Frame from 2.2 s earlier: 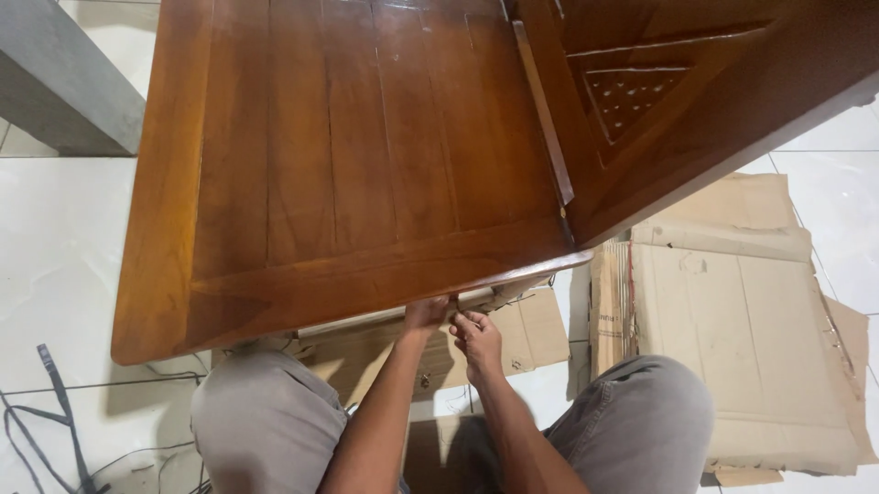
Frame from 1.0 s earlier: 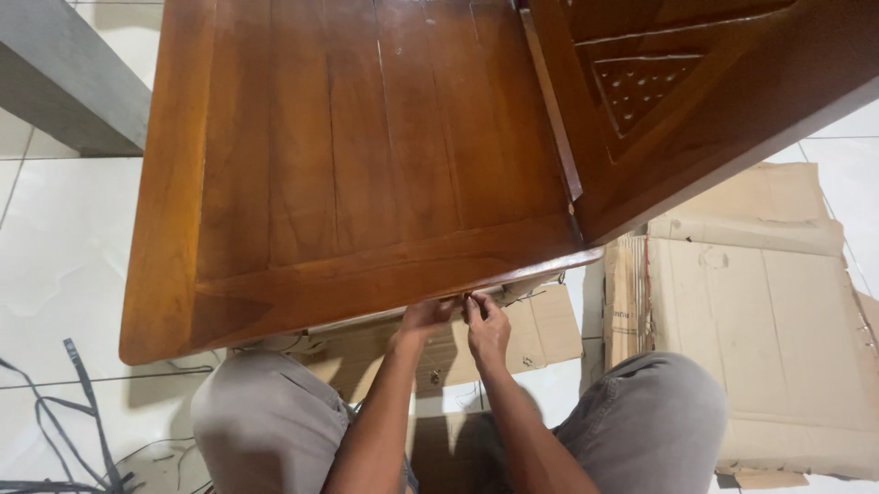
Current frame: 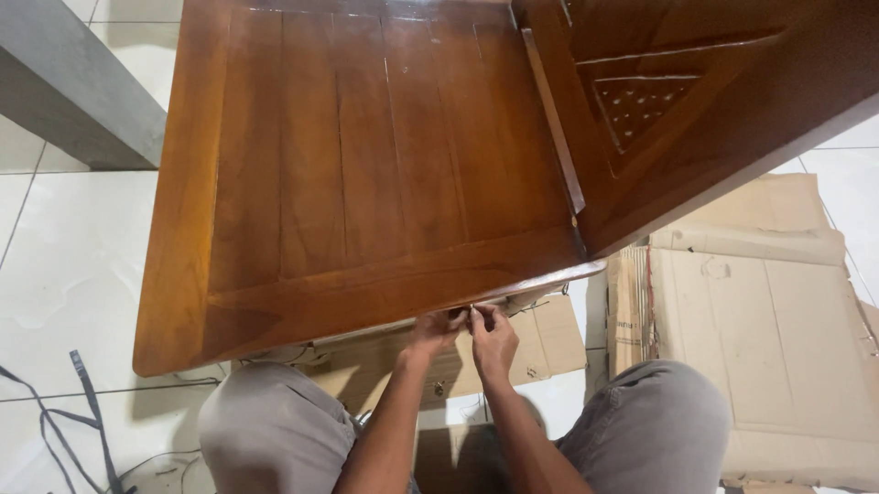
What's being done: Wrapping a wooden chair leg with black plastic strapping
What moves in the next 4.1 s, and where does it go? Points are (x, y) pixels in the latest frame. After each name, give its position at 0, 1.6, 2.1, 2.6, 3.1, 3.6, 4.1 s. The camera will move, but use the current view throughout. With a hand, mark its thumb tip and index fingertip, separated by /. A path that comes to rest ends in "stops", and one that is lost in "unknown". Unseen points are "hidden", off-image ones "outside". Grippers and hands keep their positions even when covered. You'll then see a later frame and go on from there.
left hand: (435, 307)/(446, 303) (429, 312)/(431, 303) (466, 315)/(454, 320) (465, 310)/(455, 315) (440, 299)/(455, 295) (433, 303)/(445, 293) (463, 321)/(462, 307)

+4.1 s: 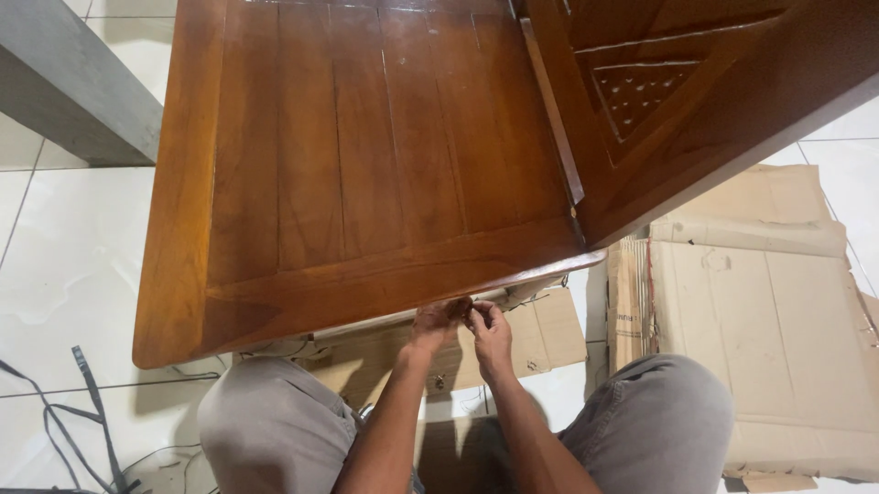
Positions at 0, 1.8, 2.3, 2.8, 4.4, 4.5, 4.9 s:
left hand: (464, 319)/(463, 305) (466, 309)/(455, 318) (468, 311)/(452, 315) (466, 304)/(457, 315) (438, 291)/(442, 287) (442, 293)/(442, 301) (424, 315)/(432, 314)
right hand: (470, 308)/(472, 302) (468, 311)/(471, 305) (468, 310)/(471, 304) (465, 310)/(468, 309) (438, 348)/(438, 354) (434, 350)/(434, 357) (416, 369)/(414, 361)

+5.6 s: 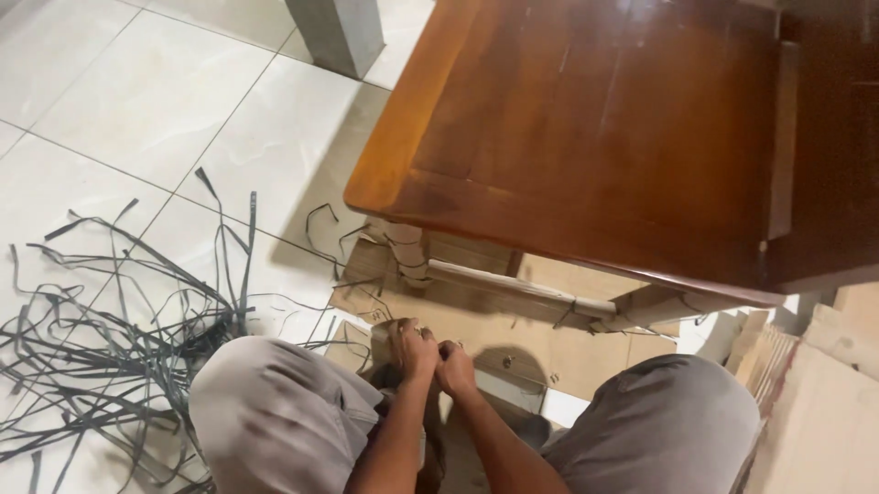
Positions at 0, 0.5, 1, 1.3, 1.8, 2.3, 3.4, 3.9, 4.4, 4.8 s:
short black plastic strap: (391, 316) (394, 315) (405, 324) (408, 316) (380, 328) (380, 335) (465, 319) (510, 323) (520, 311) (523, 310)
left hand: (426, 329)/(420, 321) (414, 338)/(395, 323) (403, 334)/(405, 332) (407, 345)/(407, 339) (361, 334)/(355, 327) (347, 324)/(332, 321) (441, 305)/(438, 298) (501, 305)/(509, 284) (523, 297)/(524, 295) (519, 298)/(519, 295)
right hand: (433, 350)/(436, 352) (440, 359)/(446, 354) (420, 345)/(425, 344) (414, 315)/(419, 320) (393, 327)/(395, 335) (395, 342)/(393, 346) (483, 327)/(481, 333) (525, 326)/(522, 325) (528, 312)/(530, 310) (530, 295)/(527, 304)

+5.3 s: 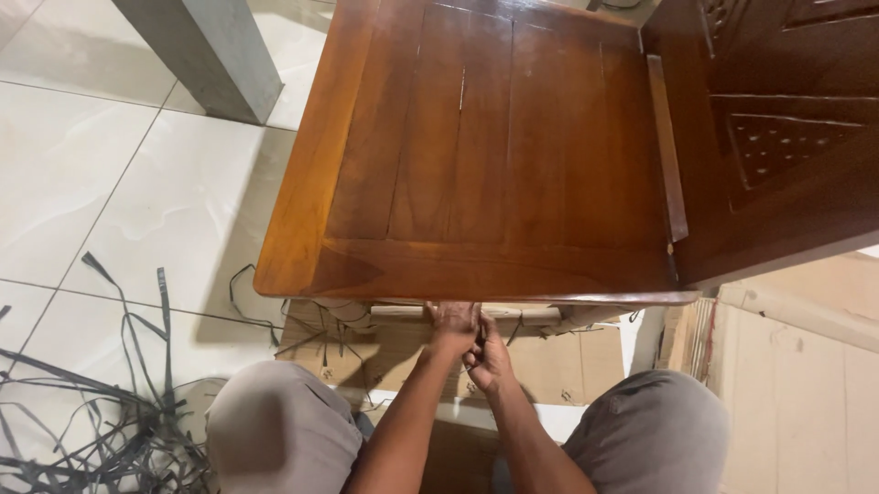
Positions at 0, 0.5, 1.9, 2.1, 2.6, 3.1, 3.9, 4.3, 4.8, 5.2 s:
short black plastic strap: (479, 324) (478, 324) (483, 326) (482, 326) (483, 326) (477, 320) (473, 319) (484, 303) stops
right hand: (479, 310)/(479, 325) (479, 311)/(478, 329) (480, 318)/(480, 335) (481, 316)/(478, 335) (474, 321)/(478, 334) (477, 330)/(475, 327) (474, 336)/(470, 340) (495, 296)/(493, 306) (485, 292)/(496, 300) (521, 302)/(510, 315)

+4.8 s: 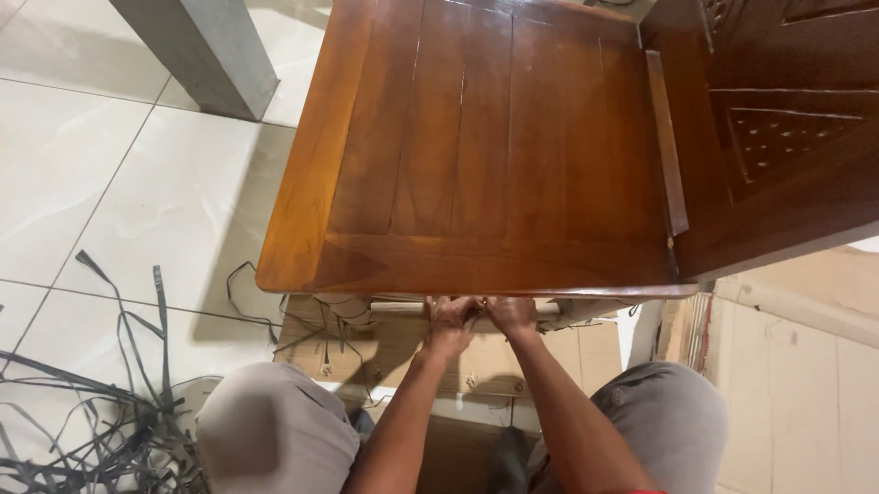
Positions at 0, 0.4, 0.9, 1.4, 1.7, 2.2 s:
short black plastic strap: (479, 306) (481, 310) (476, 325) stops
left hand: (480, 317)/(480, 313) (471, 309)/(471, 304) (475, 310)/(475, 302) (477, 309)/(475, 301) (476, 307)/(475, 296) (471, 296)/(468, 298)
right hand: (483, 292)/(494, 300) (519, 301)/(509, 315) (469, 335)/(486, 320) (474, 331)/(475, 319) (485, 333)/(483, 327) (485, 334)/(482, 338)

